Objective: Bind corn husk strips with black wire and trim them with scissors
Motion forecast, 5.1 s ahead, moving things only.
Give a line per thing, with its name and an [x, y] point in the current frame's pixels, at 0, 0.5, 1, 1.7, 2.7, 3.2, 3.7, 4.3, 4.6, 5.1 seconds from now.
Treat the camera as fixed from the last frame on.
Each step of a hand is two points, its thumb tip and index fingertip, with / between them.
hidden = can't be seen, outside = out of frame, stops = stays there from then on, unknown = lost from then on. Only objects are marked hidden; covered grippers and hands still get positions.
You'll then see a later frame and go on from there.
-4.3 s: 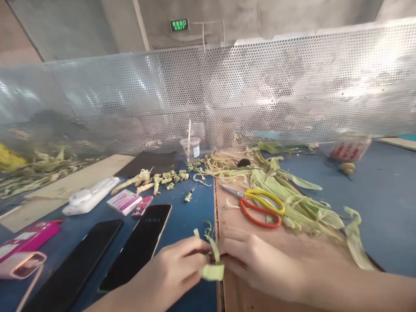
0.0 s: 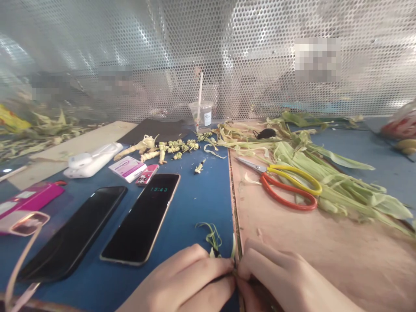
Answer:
braided corn husk strip with black wire tie: [233, 264] [234, 268] [236, 271] [237, 270] [229, 273] [227, 277] stops
right hand: [256, 276]/[251, 295] [254, 280]/[251, 301] [257, 280]/[255, 300] [260, 293]/[253, 300] [260, 293]/[253, 304] [252, 290]/[249, 305] [260, 305]/[242, 301] [246, 278]/[242, 290] [241, 278]/[240, 287] [240, 273]/[226, 276]

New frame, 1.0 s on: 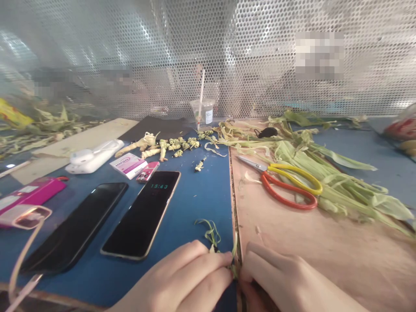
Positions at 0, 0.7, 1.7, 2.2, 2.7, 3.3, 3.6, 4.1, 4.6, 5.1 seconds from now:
braided corn husk strip with black wire tie: [234, 267] [235, 267] [227, 269] [225, 273] [227, 275] [228, 274] [226, 273] [226, 275] [229, 284] [229, 275]
left hand: [221, 308]/[235, 278] [216, 278]/[237, 289] [209, 264]/[223, 273] [212, 267]/[222, 274] [210, 272]/[220, 279] [213, 270]/[218, 277] [213, 273]/[220, 277] [221, 271]/[219, 274] [219, 270]/[222, 250] [226, 270]/[226, 245]
right hand: [255, 277]/[252, 296] [257, 289]/[251, 296] [257, 289]/[250, 300] [249, 286]/[247, 301] [257, 301]/[240, 297] [244, 274]/[239, 286] [239, 274]/[238, 283] [238, 269]/[224, 272] [235, 267]/[213, 253] [251, 280]/[217, 266]

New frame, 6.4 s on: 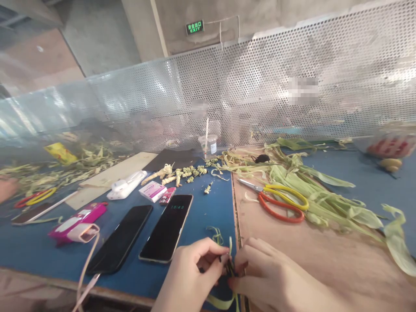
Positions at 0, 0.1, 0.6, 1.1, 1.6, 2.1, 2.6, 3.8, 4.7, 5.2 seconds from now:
braided corn husk strip with black wire tie: [229, 266] [230, 266] [229, 264] [228, 264] [227, 264] [227, 264] [224, 264] [232, 271] [234, 253] [232, 253]
left hand: [226, 257]/[228, 259] [227, 254]/[229, 259] [221, 257]/[229, 254] [222, 256]/[227, 255] [222, 256]/[226, 257] [222, 255]/[226, 258] [223, 252]/[226, 257] [224, 259]/[231, 262] [233, 254]/[236, 262] [233, 253]/[233, 260]
right hand: [237, 283]/[240, 291] [237, 285]/[237, 293] [239, 277]/[234, 285] [239, 279]/[232, 284] [237, 281]/[234, 288] [237, 276]/[237, 287] [244, 279]/[236, 289] [251, 284]/[254, 297] outside unknown

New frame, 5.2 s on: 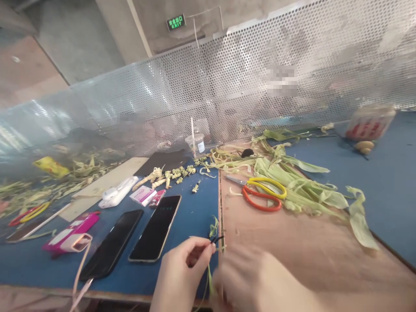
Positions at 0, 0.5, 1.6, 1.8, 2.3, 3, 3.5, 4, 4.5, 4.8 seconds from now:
braided corn husk strip with black wire tie: [213, 247] [212, 247] [210, 256] [212, 254] [211, 255] [210, 253] [208, 254] [208, 250] [210, 254] [208, 254]
left hand: [212, 247]/[214, 253] [209, 248]/[212, 252] [209, 253]/[214, 258] [209, 253]/[213, 256] [212, 253]/[212, 259] [209, 249]/[211, 257] [208, 248]/[205, 248] [206, 252]/[205, 245] [207, 259]/[213, 255] [206, 256]/[211, 261]

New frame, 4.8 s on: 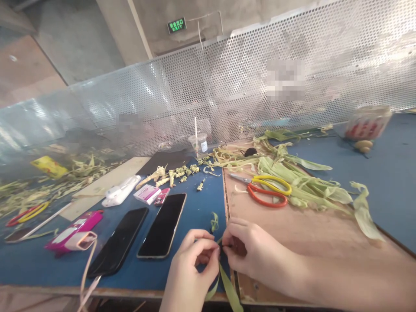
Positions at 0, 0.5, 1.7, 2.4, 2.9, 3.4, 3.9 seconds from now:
left hand: [217, 249]/[222, 254] [217, 246]/[220, 254] [219, 252]/[224, 256] [217, 246]/[222, 249] [217, 244]/[218, 239] [221, 244]/[221, 243] [218, 243]/[220, 244]
right hand: [234, 251]/[231, 254] [232, 250]/[230, 252] [226, 246]/[229, 251] [226, 245]/[230, 251] [228, 242]/[231, 248] [228, 241]/[229, 248] [230, 239]/[226, 248]

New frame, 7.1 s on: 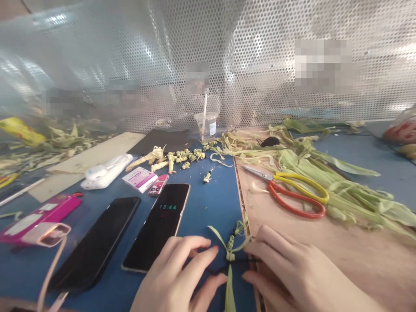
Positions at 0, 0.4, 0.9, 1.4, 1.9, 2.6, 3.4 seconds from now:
braided corn husk strip with black wire tie: [230, 253] [229, 258] [244, 260] [242, 265] [238, 254] [236, 274] [236, 274]
ball of black wire: [271, 142] [271, 142] [271, 142] [271, 142] [271, 142] [268, 142] [236, 216]
left hand: [211, 272]/[218, 252] [219, 266]/[230, 267] [235, 273]/[248, 272] [222, 259]/[236, 276] [220, 255]/[230, 267] [216, 259]/[216, 230] [215, 261]/[216, 226]
right hand: [251, 270]/[252, 264] [240, 265]/[235, 261] [248, 261]/[252, 277] [261, 279]/[261, 285] [264, 253]/[256, 268] [265, 143]/[265, 136] [244, 212]/[234, 213]

